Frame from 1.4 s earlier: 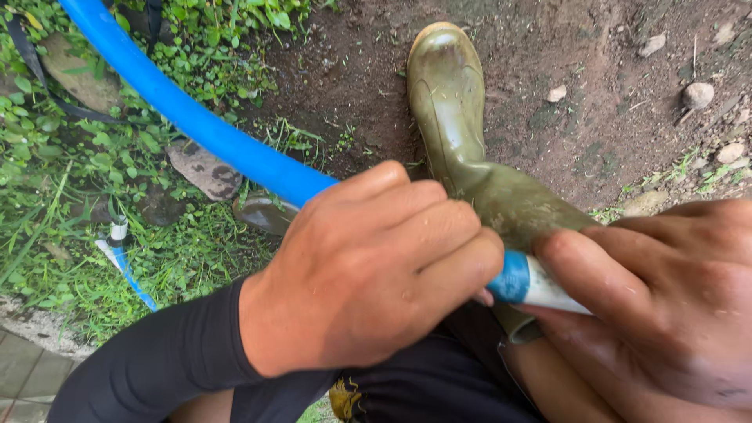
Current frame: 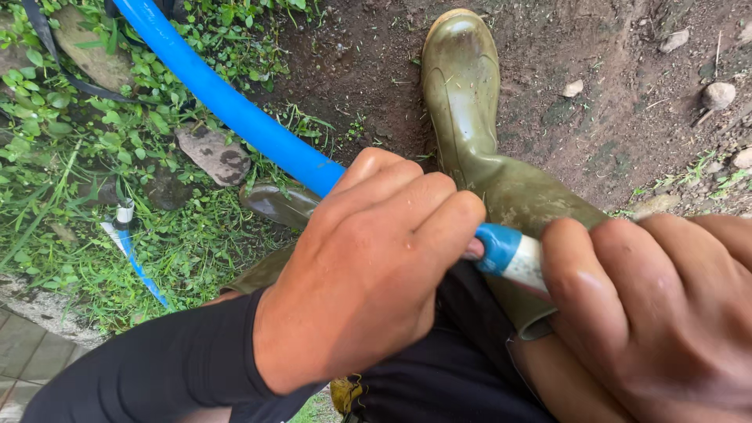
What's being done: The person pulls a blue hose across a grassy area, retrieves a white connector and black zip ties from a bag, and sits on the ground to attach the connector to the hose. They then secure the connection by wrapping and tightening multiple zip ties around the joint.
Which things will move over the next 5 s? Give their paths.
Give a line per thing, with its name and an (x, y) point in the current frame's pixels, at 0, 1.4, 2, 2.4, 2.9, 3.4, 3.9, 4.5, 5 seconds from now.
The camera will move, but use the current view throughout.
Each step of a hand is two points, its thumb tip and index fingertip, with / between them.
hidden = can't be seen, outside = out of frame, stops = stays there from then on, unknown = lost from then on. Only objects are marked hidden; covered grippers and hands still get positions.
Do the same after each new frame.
blue hose: (247, 120) (222, 131) (212, 150) (135, 139) (104, 148) (155, 150) (240, 99) (267, 103) (257, 133)
white pipe connector: (535, 266) (577, 280) (575, 244) (637, 163) (633, 262) (616, 270) (550, 241) (544, 242) (599, 245)
left hand: (458, 252)/(461, 242) (493, 278)/(485, 244) (539, 274)/(495, 240) (473, 218)/(449, 143) (479, 245)/(475, 207) (500, 254)/(484, 223) (491, 270)/(513, 183) (512, 267)/(504, 218) (480, 232)/(464, 230)
right hand: (531, 311)/(551, 249) (508, 289)/(542, 225) (546, 273)/(568, 211) (638, 195)/(590, 161) (565, 287)/(577, 210) (563, 310)/(575, 226) (577, 267)/(591, 218) (542, 239)/(545, 192) (588, 280)/(594, 232)

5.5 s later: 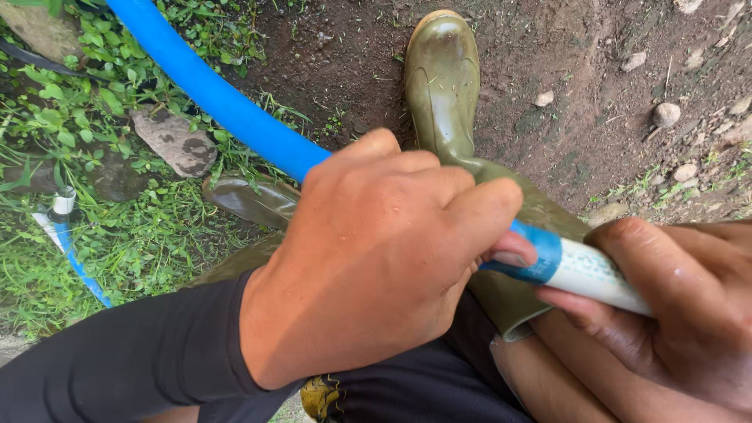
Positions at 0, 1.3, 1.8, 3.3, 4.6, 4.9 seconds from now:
blue hose: (229, 108) (163, 105) (82, 209) outside outside outside
white pipe connector: (599, 276) (580, 237) (281, 343) outside outside outside
black rubber strip: (33, 61) (33, 61) hidden hidden outside outside
left hand: (505, 244)/(480, 231) (485, 228)/(438, 221) (244, 280)/(201, 276) outside outside outside/(24, 227)
right hand: (545, 286)/(582, 254) (535, 259)/(574, 226) (336, 288)/(209, 247) outside outside outside

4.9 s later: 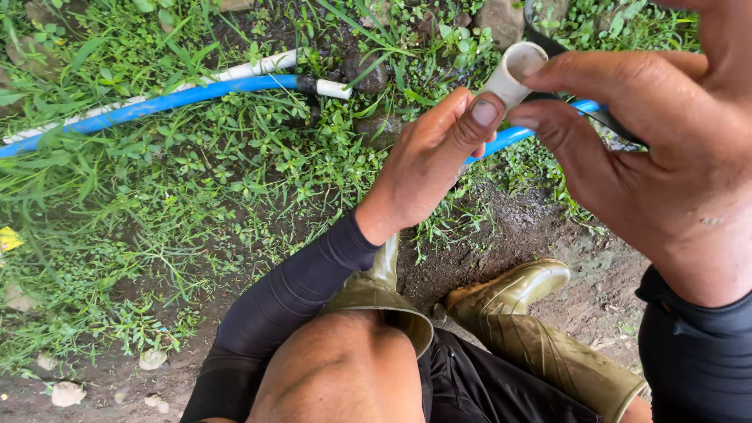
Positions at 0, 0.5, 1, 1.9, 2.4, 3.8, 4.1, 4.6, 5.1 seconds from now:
blue hose: (511, 136) (627, 98) outside outside (719, 168) outside (733, 170) outside outside
white pipe connector: (512, 78) (568, 94) outside outside outside outside outside outside outside
black rubber strip: (611, 122) (665, 164) (703, 197) (692, 186) (707, 229) (740, 267) (751, 269) (746, 293) (721, 278)
left hand: (478, 111)/(481, 142) (517, 127)/(540, 133) outside/(689, 152) outside outside outside outside outside outside
right hand: (556, 96)/(572, 56) (600, 119)/(631, 59) (728, 228)/(699, 200) (653, 259)/(665, 218) (707, 259)/outside outside outside outside outside

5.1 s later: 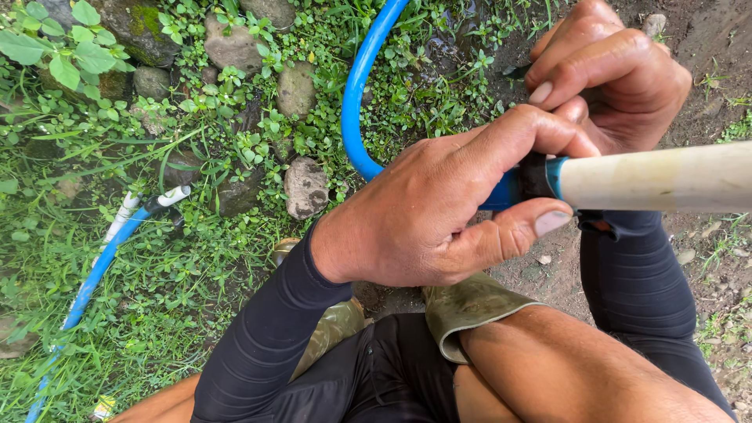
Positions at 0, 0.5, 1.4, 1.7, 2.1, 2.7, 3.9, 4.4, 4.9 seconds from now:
blue hose: (351, 123) (351, 121) (356, 133) (364, 127) (341, 115) (346, 138) (340, 158) (344, 154) (360, 123)
white pipe connector: (658, 180) (659, 172) (672, 177) (686, 156) (542, 25) (611, 63) (557, 126) (570, 144) (588, 125)
black rubber strip: (535, 176) (544, 170) (550, 101) (552, 83) (531, 83) (621, 61) (518, 100) (580, 107) (477, 108)
left hand: (549, 218)/(570, 156) (540, 218)/(581, 161) (559, 225)/(600, 159) (573, 200)/(608, 128) (536, 44)/(526, 10) (576, 108)/(580, 46) (542, 140)/(528, 139) (517, 149)/(539, 135) (500, 144)/(529, 120)
right hand: (534, 101)/(555, 89) (553, 98)/(540, 79) (574, 34)/(542, 46) outside/(532, 22) (567, 94)/(552, 112) (589, 84)/(589, 111) (516, 66)/(519, 72) unknown

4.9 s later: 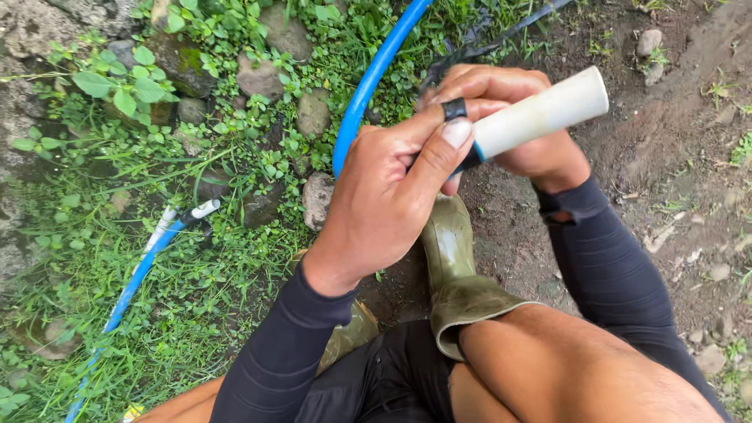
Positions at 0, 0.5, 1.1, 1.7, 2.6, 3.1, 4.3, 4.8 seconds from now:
blue hose: (350, 121) (393, 118) (357, 173) (353, 154) (334, 160) (363, 98) (399, 197) (382, 167)
white pipe connector: (543, 113) (618, 125) (397, 25) (473, 129) (493, 147) (466, 122) (418, 88) (403, 126)
black rubber strip: (454, 108) (443, 77) (425, 101) (434, 95) (478, 93) (399, 117) (418, 173) (392, 127)
left hand: (467, 132)/(497, 114) (509, 169)/(529, 107) (362, 27)/(406, 24) (449, 132)/(464, 118) (444, 145)/(458, 130) (397, 139)/(429, 137) (381, 125)/(396, 98) (373, 149)/(395, 118)
right hand: (457, 90)/(451, 101) (428, 13)/(416, 39) (478, 134)/(473, 144) (447, 6)/(496, 52) (518, 88)/(531, 101) (408, 115)/(406, 109) (451, 196)/(456, 218) (410, 59)/(411, 99)

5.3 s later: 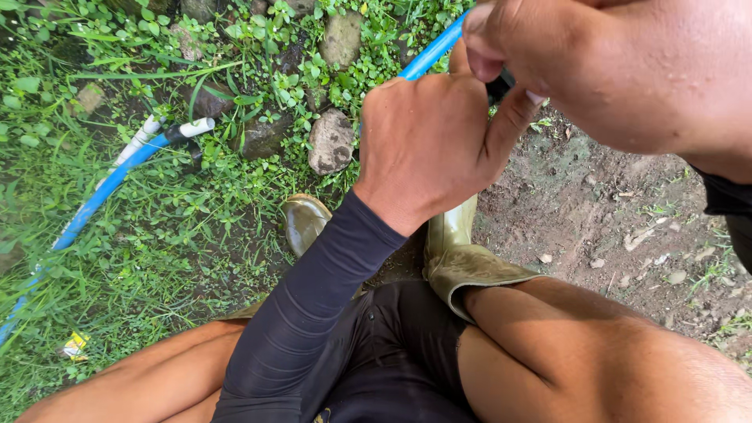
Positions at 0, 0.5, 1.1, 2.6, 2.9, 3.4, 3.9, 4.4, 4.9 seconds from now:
blue hose: (429, 55) (468, 41) (474, 70) (453, 171) (452, 133) (462, 121) (473, 110) (484, 97) (620, 15)
white pipe connector: (543, 52) (591, 60) (673, 123) outside outside outside (488, 13) (519, 26) (595, 79)
black rubber strip: (498, 87) (493, 35) (518, 76) (423, 35) (456, 94) (511, 93) (494, 62) (445, 1) (480, 36)
left hand: (531, 92)/(465, 117) (528, 87)/(499, 118) (609, 153)/(541, 178) outside outside (500, 87)/(503, 97) (517, 94)/(491, 70) (457, 21)/(459, 45) (495, 60)/(504, 117)
right hand: (481, 25)/(479, 58) (524, 26)/(533, 41) outside/(465, 8) (445, 71)/(441, 80) (510, 171)/(506, 178) (502, 2)/(513, 63) outside/(512, 61) (583, 19)/(575, 31) (458, 19)/(452, 36)

